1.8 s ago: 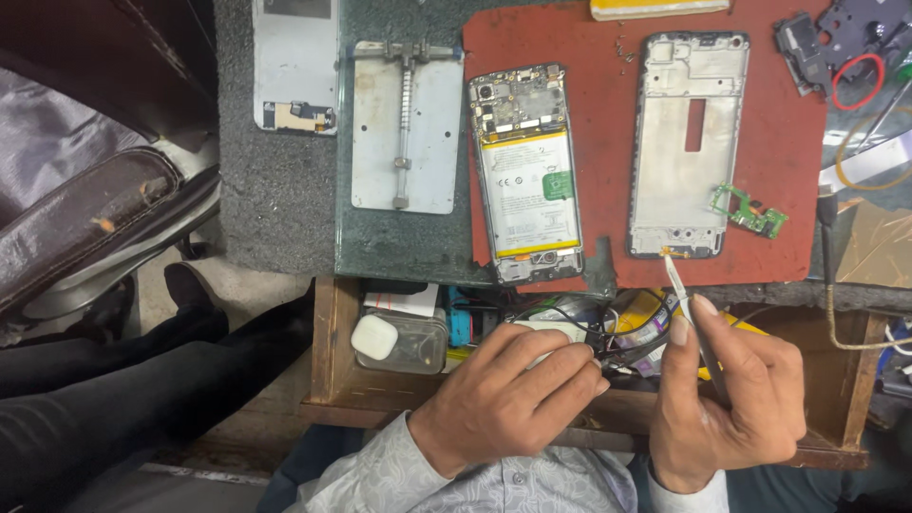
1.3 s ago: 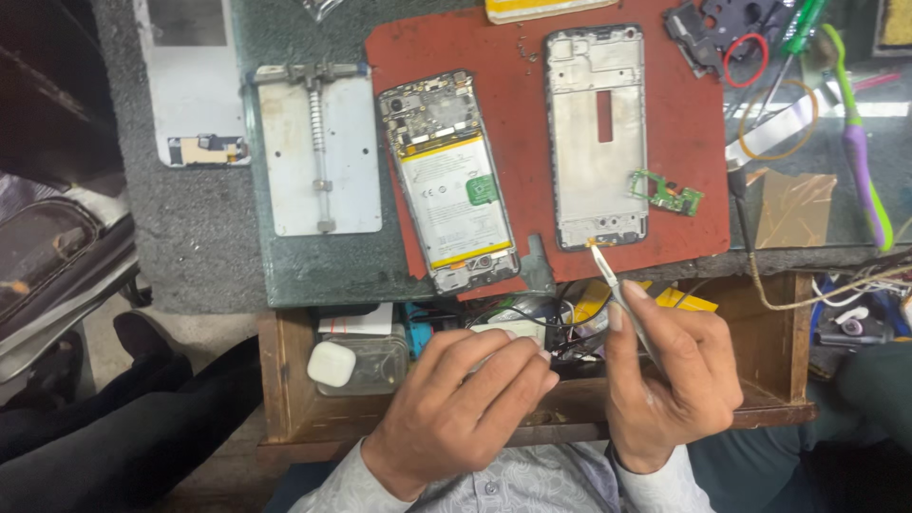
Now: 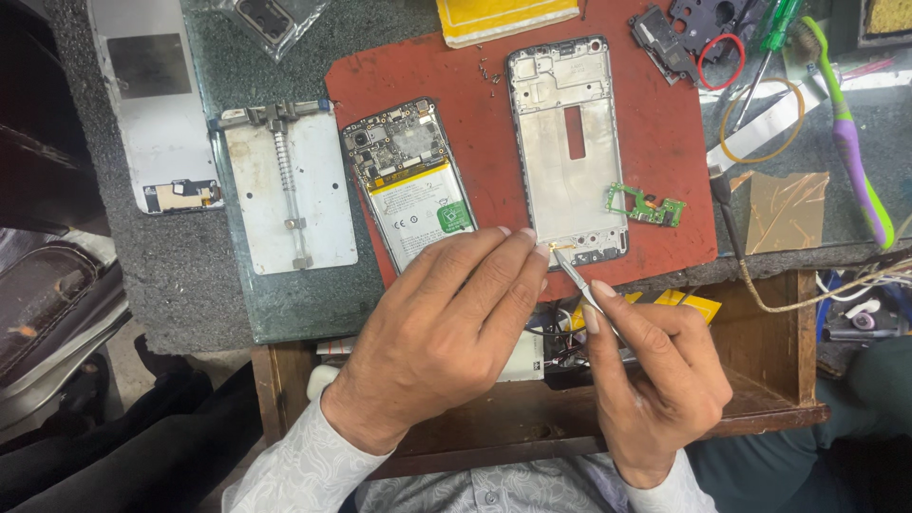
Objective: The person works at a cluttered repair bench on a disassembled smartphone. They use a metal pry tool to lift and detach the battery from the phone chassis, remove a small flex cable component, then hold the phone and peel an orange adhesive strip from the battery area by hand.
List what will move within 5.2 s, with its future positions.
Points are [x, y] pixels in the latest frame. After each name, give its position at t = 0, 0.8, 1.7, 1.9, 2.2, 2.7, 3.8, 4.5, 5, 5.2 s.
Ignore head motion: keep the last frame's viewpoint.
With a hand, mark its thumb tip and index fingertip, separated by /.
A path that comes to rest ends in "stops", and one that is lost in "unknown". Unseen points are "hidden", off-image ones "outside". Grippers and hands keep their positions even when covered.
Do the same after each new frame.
flat metal pry tool: [591, 299] [592, 299] [591, 302] [591, 301] [593, 302] [589, 308] [721, 316] [657, 323] stops
right hand: [593, 313]/[614, 285] [595, 315]/[615, 284] [590, 313]/[610, 283] [588, 313]/[608, 282] [590, 311]/[609, 282] [590, 324]/[608, 297] [660, 284]/[672, 268] [577, 284]/[590, 274] [577, 275]/[592, 266] [575, 275]/[593, 266]

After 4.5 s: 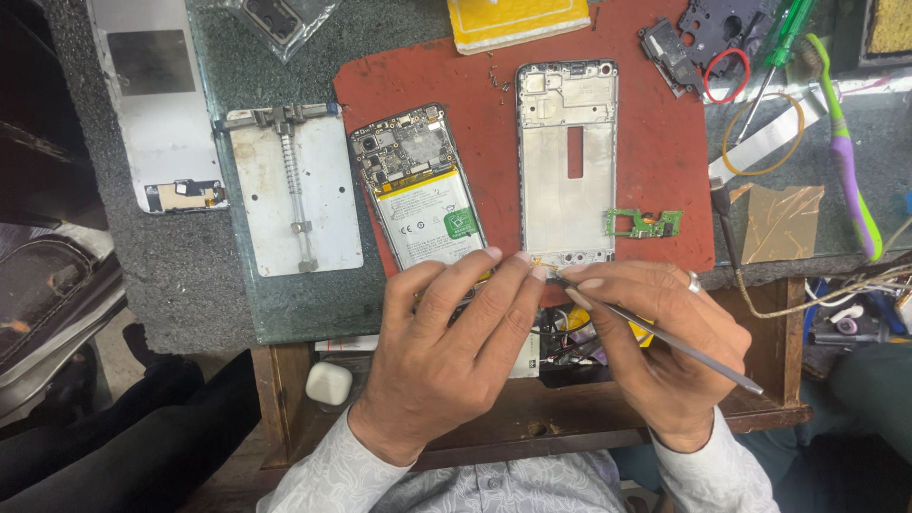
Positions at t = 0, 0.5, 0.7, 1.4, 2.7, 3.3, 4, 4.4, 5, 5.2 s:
flat metal pry tool: [658, 332] [658, 330] [659, 330] [653, 329] [643, 332] [645, 331] [686, 333] [677, 339] [662, 334] [662, 334]
right hand: [581, 291]/[594, 282] [581, 282]/[597, 275] [579, 282]/[598, 275] [575, 287]/[588, 275] [577, 292]/[585, 277] [573, 288]/[579, 273] [605, 281]/[622, 272] [603, 288]/[618, 276] [593, 291]/[603, 277] [593, 288]/[603, 277]

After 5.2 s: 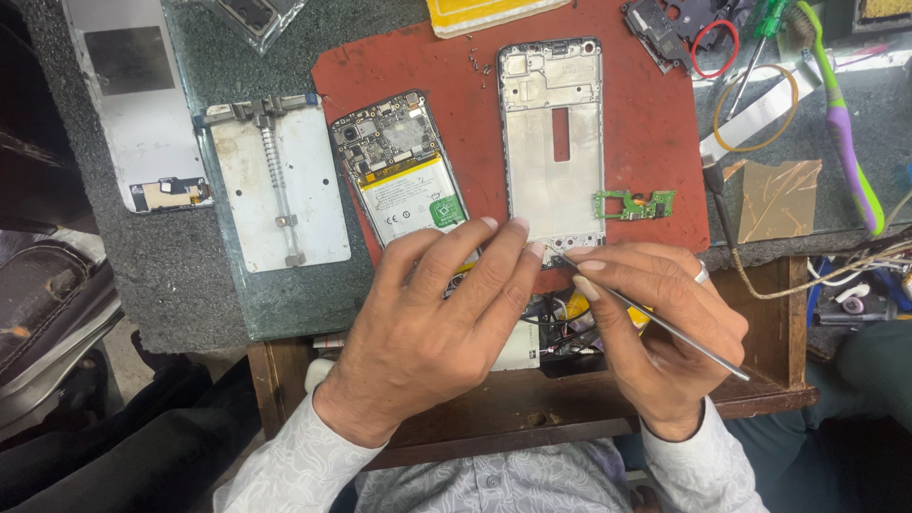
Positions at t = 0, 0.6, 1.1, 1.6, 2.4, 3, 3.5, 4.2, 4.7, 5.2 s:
flat metal pry tool: [656, 318] [659, 321] [745, 332] [586, 372] [536, 365] [684, 406] [535, 333] [517, 341] [586, 320] [551, 320]
phone chassis with motherboard: [403, 192] [403, 192] [403, 192] [403, 192] [403, 192] [403, 192] [403, 192] [418, 214] [421, 239] [444, 303]
white phone battery with yellow edges: [412, 208] [412, 208] [412, 208] [412, 208] [412, 208] [412, 208] [412, 208] [425, 229] [429, 258] [446, 323]
left hand: [514, 285]/[524, 246] [516, 287]/[527, 251] [510, 301]/[519, 266] [481, 333]/[481, 317] [468, 334]/[470, 323] [412, 324]/[376, 309] [384, 354]/[375, 320] [392, 332]/[390, 279] [407, 323]/[400, 281] [411, 358]/[414, 296]
right hand: [585, 274]/[594, 262] [591, 277]/[601, 265] [672, 287]/[670, 277] [553, 320]/[583, 314] [532, 309]/[565, 308] [618, 323]/[621, 294] [492, 310]/[496, 284] [458, 345]/[486, 288] [540, 310]/[550, 253] [499, 321]/[501, 250]

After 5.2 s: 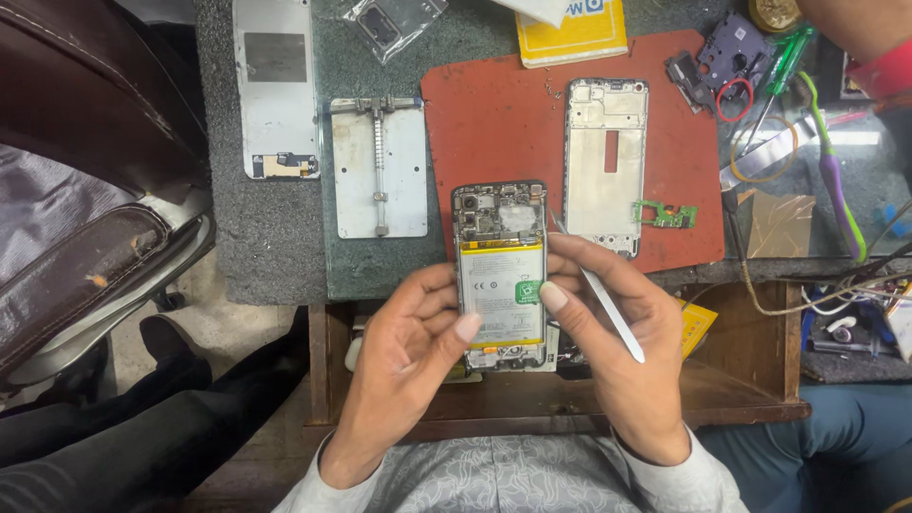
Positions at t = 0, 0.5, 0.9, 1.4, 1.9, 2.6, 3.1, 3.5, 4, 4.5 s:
flat metal pry tool: [598, 291] [665, 328] [528, 194] stops
phone chassis with motherboard: [503, 276] [462, 251] [437, 264] [449, 259] [455, 257] [442, 250] [447, 261] [438, 270] [452, 277] [444, 290]
white phone battery with yellow edges: [503, 294] [470, 270] [443, 282] [459, 279] [463, 276] [454, 270] [459, 281] [451, 291] [463, 301] [454, 312]
left hand: [472, 320]/[474, 272] [445, 291]/[444, 255] [414, 289]/[419, 226] [417, 292]/[447, 218] [426, 291]/[464, 218] [414, 283]/[444, 215] [413, 288]/[476, 233] [392, 292]/[474, 244] [421, 309]/[483, 251] [393, 305]/[481, 272]
right hand: [549, 295]/[553, 239] [616, 286]/[600, 245] [532, 207]/[574, 137] [490, 277]/[499, 247] [494, 275]/[504, 245] [487, 271]/[493, 248] [485, 303]/[495, 271] [498, 294]/[502, 274] [493, 300]/[496, 276] [496, 320]/[504, 309]

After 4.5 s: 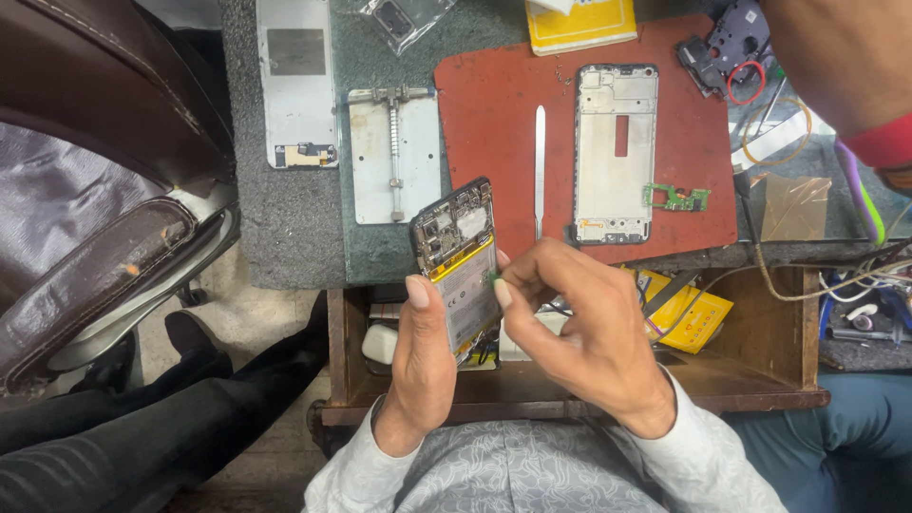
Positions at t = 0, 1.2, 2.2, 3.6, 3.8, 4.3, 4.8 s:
phone chassis with motherboard: [457, 271] [476, 366] [480, 382] [419, 321] [365, 306] [423, 266] [462, 270]
white phone battery with yellow edges: [467, 292] [492, 392] [493, 407] [498, 368] [591, 265] [464, 84] [464, 84]
left hand: [408, 282]/[493, 255] [433, 393]/[512, 340] [433, 411]/[512, 357] [432, 376]/[432, 269] [299, 354]/[394, 253] [327, 248]/[459, 206] [390, 248]/[488, 209]
right hand: [508, 299]/[516, 289] [522, 387]/[530, 375] [530, 400]/[538, 391] [503, 378]/[541, 362] [582, 279]/[616, 263] [523, 150]/[541, 97] [513, 290]/[530, 268]

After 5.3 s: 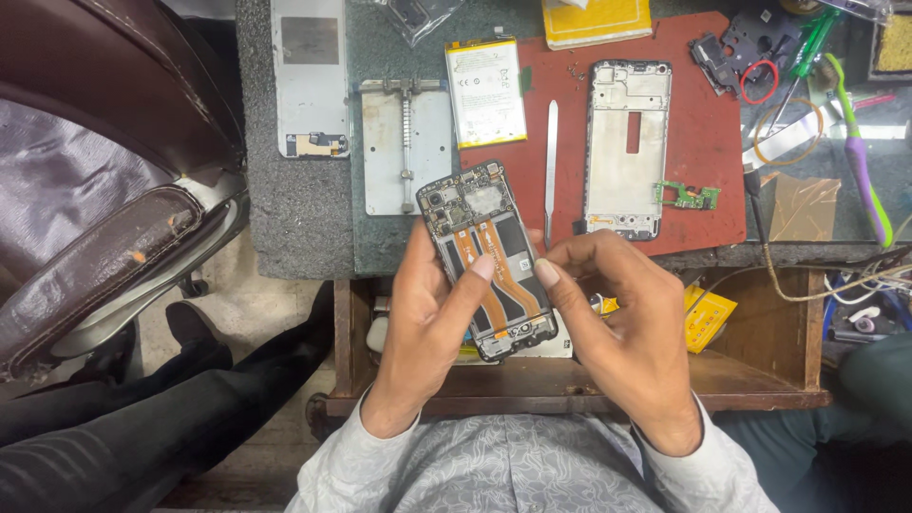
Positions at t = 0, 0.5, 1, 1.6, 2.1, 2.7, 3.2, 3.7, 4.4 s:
phone chassis with motherboard: [486, 261] [504, 239] [489, 236] [502, 234] [502, 227] [512, 228] stops
left hand: [486, 261]/[487, 212] [478, 240]/[433, 155] [476, 231]/[426, 142] [500, 229]/[454, 133] [486, 226]/[473, 150] [489, 243]/[469, 166] [514, 268]/[506, 211] [510, 261]/[501, 205] [509, 265]/[498, 206]
right hand: [546, 269]/[552, 265] [560, 245]/[570, 242] [562, 186]/[570, 166] [528, 64]/[507, 19] unknown

